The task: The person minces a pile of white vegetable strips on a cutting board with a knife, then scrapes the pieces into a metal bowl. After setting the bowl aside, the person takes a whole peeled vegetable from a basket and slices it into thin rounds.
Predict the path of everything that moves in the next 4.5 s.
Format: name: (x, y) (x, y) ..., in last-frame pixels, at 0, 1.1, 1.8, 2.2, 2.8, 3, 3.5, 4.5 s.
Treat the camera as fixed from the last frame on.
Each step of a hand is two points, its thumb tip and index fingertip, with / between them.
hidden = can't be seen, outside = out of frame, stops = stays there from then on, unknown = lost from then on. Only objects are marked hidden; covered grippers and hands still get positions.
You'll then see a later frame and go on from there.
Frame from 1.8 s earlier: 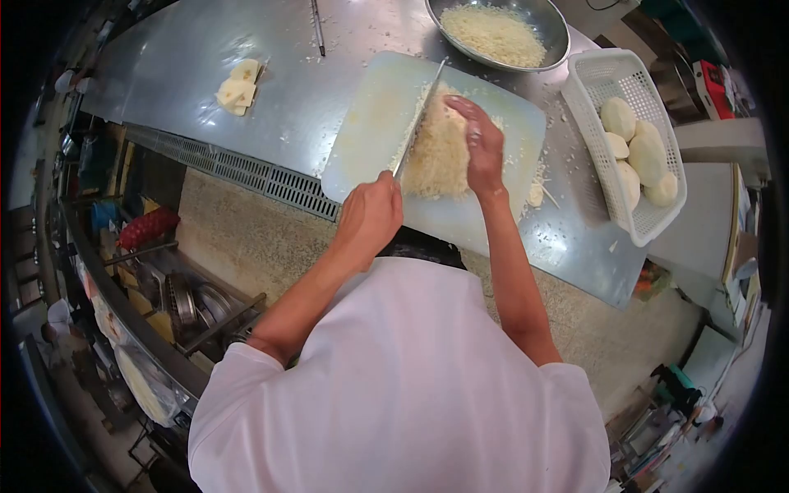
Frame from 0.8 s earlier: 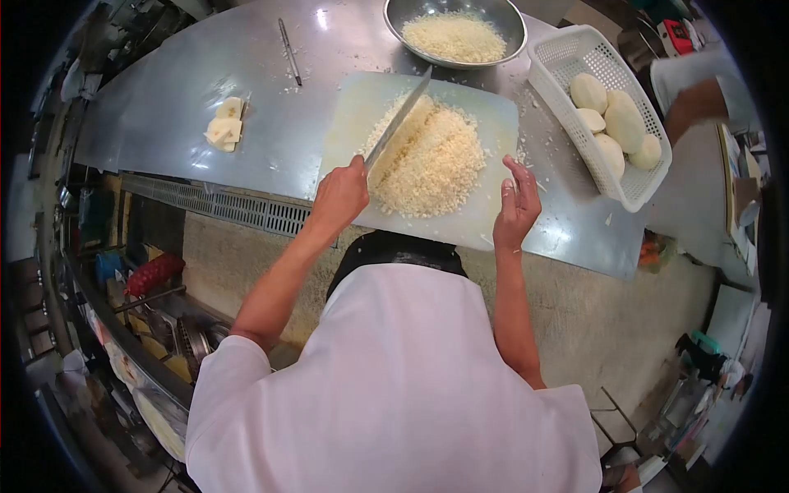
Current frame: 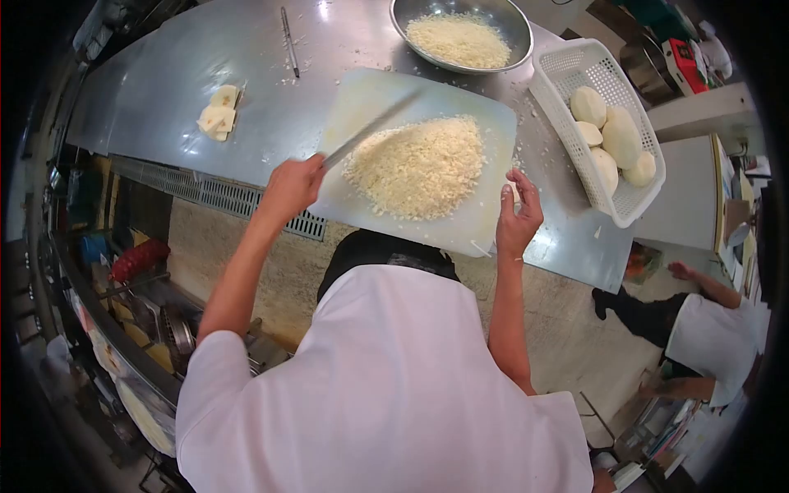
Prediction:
cleaver with wooden handle: (367, 131) (389, 125) (334, 133) (323, 125) (454, 92) (474, 153) (448, 99) (368, 180)
round metal bowl: (461, 30) (461, 30) (457, 25) (487, 81) (439, 338) (416, 289) (388, 258) (384, 255)
pile of minced white vegetable: (417, 166) (420, 164) (419, 169) (419, 169) (419, 169) (419, 169) (402, 185) (397, 206)
left hand: (324, 167)/(318, 167) (365, 174)/(353, 179) (309, 174)/(302, 176) (286, 147)/(286, 136) (420, 80)/(433, 81) (438, 120)/(454, 126) (399, 87)/(415, 88) (320, 208)/(325, 204)
right hand: (508, 184)/(514, 169) (517, 148)/(525, 131) (476, 61)/(475, 61) (513, 185)/(527, 181) (408, 386)/(423, 383) (406, 340)/(420, 333) (403, 306)/(414, 291) (398, 302)/(409, 288)

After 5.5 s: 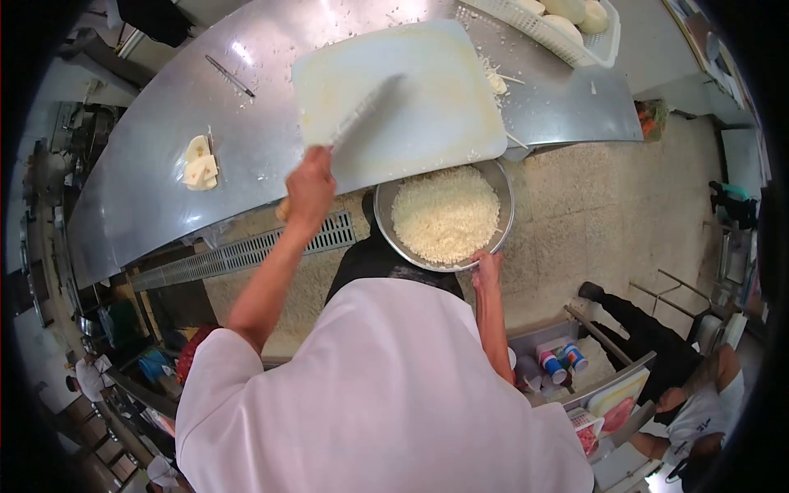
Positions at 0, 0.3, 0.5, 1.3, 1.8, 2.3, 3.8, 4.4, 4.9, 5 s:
cleaver with wooden handle: (359, 116) (426, 183) (342, 136) (299, 139) outside (298, 92) (350, 98) (358, 109) (311, 111) (309, 108)
round metal bowl: (444, 207) (473, 218) (522, 241) outside outside outside outside stops
small peeled white vegetable half: (527, 5) (527, 5) (527, 5) (527, 5) (527, 5) (527, 5) (524, 7) outside (391, 54) (374, 68)
left hand: (323, 164)/(334, 145) (377, 210)/(386, 196) (330, 186)/(331, 177) (270, 203)/(289, 176) (299, 42)/(294, 0) (277, 163)/(273, 122) (346, 142)/(344, 159) (356, 164)/(352, 172) (318, 164)/(313, 155) (320, 157)/(316, 150)
right hand: (472, 252)/(480, 231) (490, 270)/(499, 253) (526, 303)/(533, 299) (400, 8)/(401, 6) outside/(398, 0) outside outside outside (381, 61)/(385, 36) (359, 84)/(369, 52)

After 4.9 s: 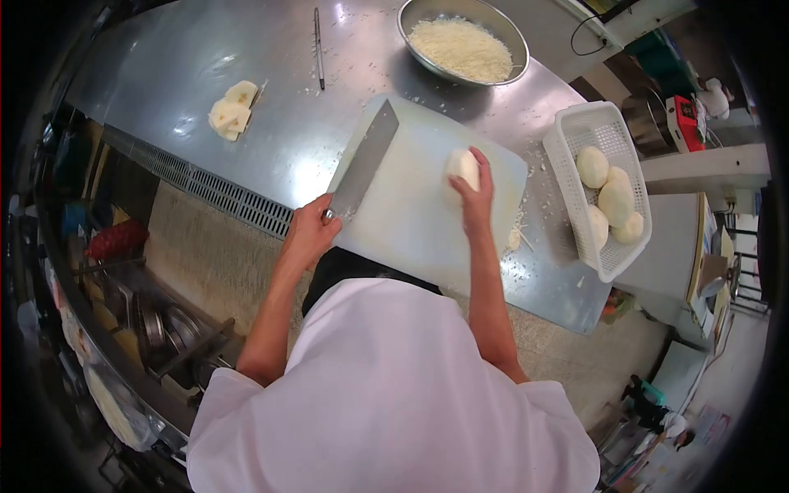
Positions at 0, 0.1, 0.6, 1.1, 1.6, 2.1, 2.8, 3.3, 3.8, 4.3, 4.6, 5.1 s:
cleaver with wooden handle: (364, 164) (365, 163) (367, 171) (410, 172) (417, 170) (430, 163) (432, 157) (427, 170) (432, 169) (440, 162) (434, 171) (438, 170)
small peeled white vegetable half: (462, 170) (439, 166) (426, 182) (421, 186) (413, 197) (420, 194) (416, 188) (415, 187) (416, 187) (416, 180) stops
left hand: (337, 217)/(337, 201) (344, 216)/(343, 201) (346, 223)/(343, 216) (364, 220)/(359, 216) (374, 214)/(373, 210) (390, 206)/(388, 200) (387, 212)/(385, 204) (389, 216)/(386, 212) (390, 214)/(389, 210) (403, 199)/(397, 196) (397, 217)/(390, 213) (401, 213)/(396, 211)
right hand: (451, 171)/(470, 146) (418, 170)/(447, 147) (415, 206)/(424, 165) (437, 167)/(432, 161) (442, 179)/(435, 172) (437, 183)/(431, 175) (436, 184)/(432, 177) (439, 185)/(432, 174) (440, 184)/(434, 175) (442, 183)/(437, 177) stops

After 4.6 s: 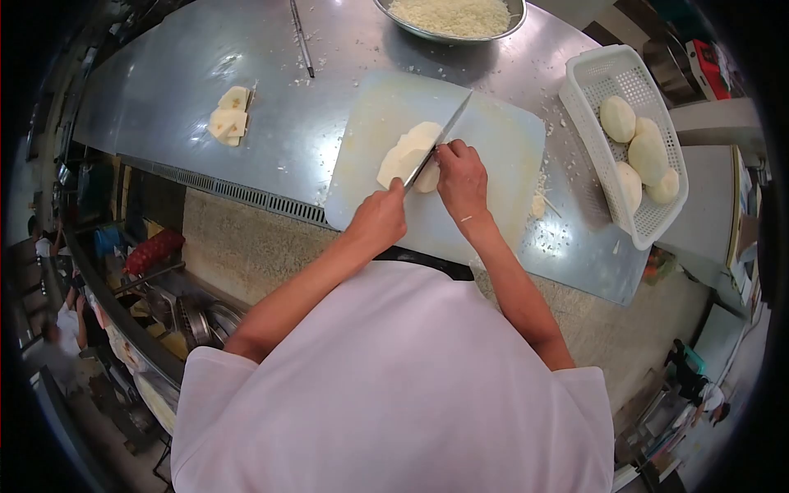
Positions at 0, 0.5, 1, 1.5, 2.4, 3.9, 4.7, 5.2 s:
cleaver with wooden handle: (435, 144) (440, 142) (444, 139) (448, 134) (448, 141) (446, 154) (454, 155) (439, 130)
left hand: (402, 198)/(394, 195) (406, 193)/(401, 192) (408, 186)/(404, 184) (411, 183)/(409, 177) (413, 188)/(410, 183) (408, 216)/(407, 210) (414, 218)/(412, 210) (396, 180)/(389, 176)
right hand: (444, 156)/(440, 152) (446, 159)/(442, 155) (447, 158)/(445, 155) (451, 163)/(444, 154) (452, 162)/(447, 156) (450, 169)/(449, 166) (455, 174)/(453, 170) (449, 175)/(446, 168)

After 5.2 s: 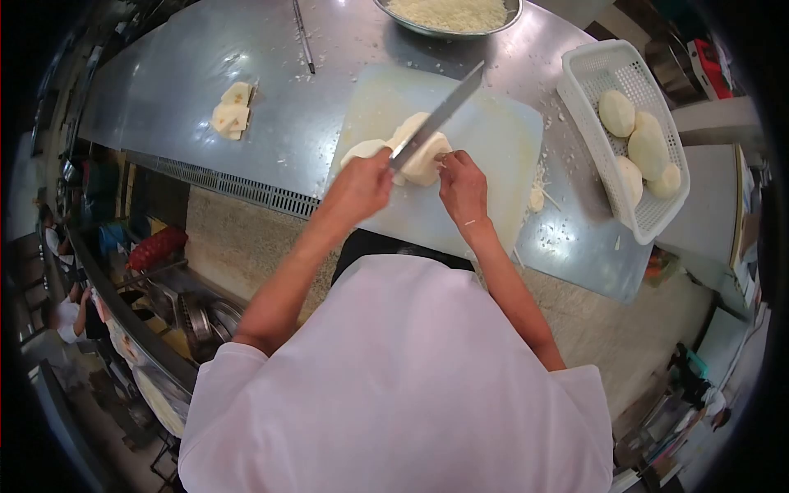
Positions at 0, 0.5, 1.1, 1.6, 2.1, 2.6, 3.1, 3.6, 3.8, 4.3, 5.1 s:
cleaver with wooden handle: (434, 121) (384, 89) stops
left hand: (390, 169)/(383, 164) (352, 132)/(350, 118) (377, 151)/(365, 137) (494, 233)/(511, 168) (568, 284)/(576, 241) (530, 322)/(549, 268) (497, 307)/(516, 249) (496, 304)/(510, 261) (493, 306)/(509, 265) (325, 123)/(317, 109) (354, 140)/(344, 120)
right hand: (445, 166)/(442, 159) (406, 172)/(418, 117) (412, 176)/(421, 131) unknown

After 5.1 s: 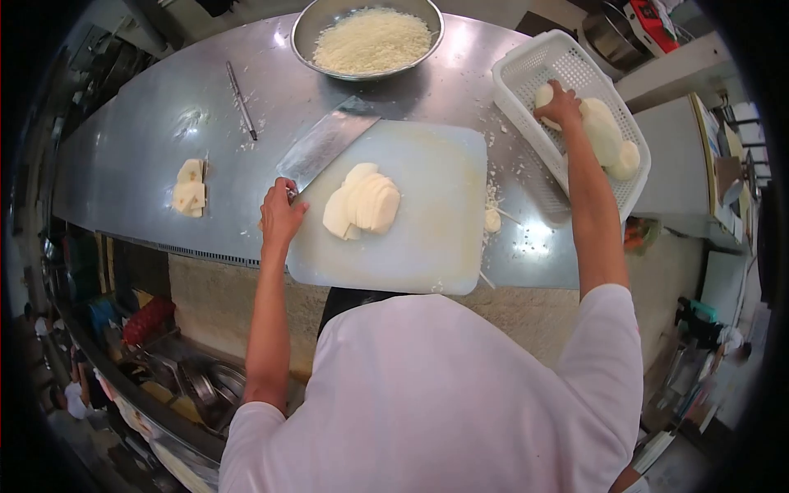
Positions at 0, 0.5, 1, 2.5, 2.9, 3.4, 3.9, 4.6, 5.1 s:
cleaver with wooden handle: (324, 145) (323, 153) (357, 179) (415, 184) (413, 192) (414, 192) (417, 199) (411, 208) (420, 200)
round peeled white vegetable: (550, 106) (483, 154) (407, 226) (411, 227) (410, 229) (410, 230) (412, 229) (411, 225) (418, 230)
left hand: (305, 202)/(291, 185) (302, 199)/(290, 182) (336, 239)/(329, 236) (381, 242)/(379, 234) (383, 241)/(380, 233) (380, 244)/(380, 233) (387, 249)/(382, 241) (374, 273)/(368, 267) (385, 252)/(381, 245)
right hand: (541, 116)/(553, 78) (475, 184)/(490, 117) (406, 242)/(413, 200) (410, 218)/(407, 207) (413, 221)/(410, 207) (418, 223)/(413, 212) (418, 220)/(415, 207) (421, 221)/(417, 208) (412, 226)/(437, 193)

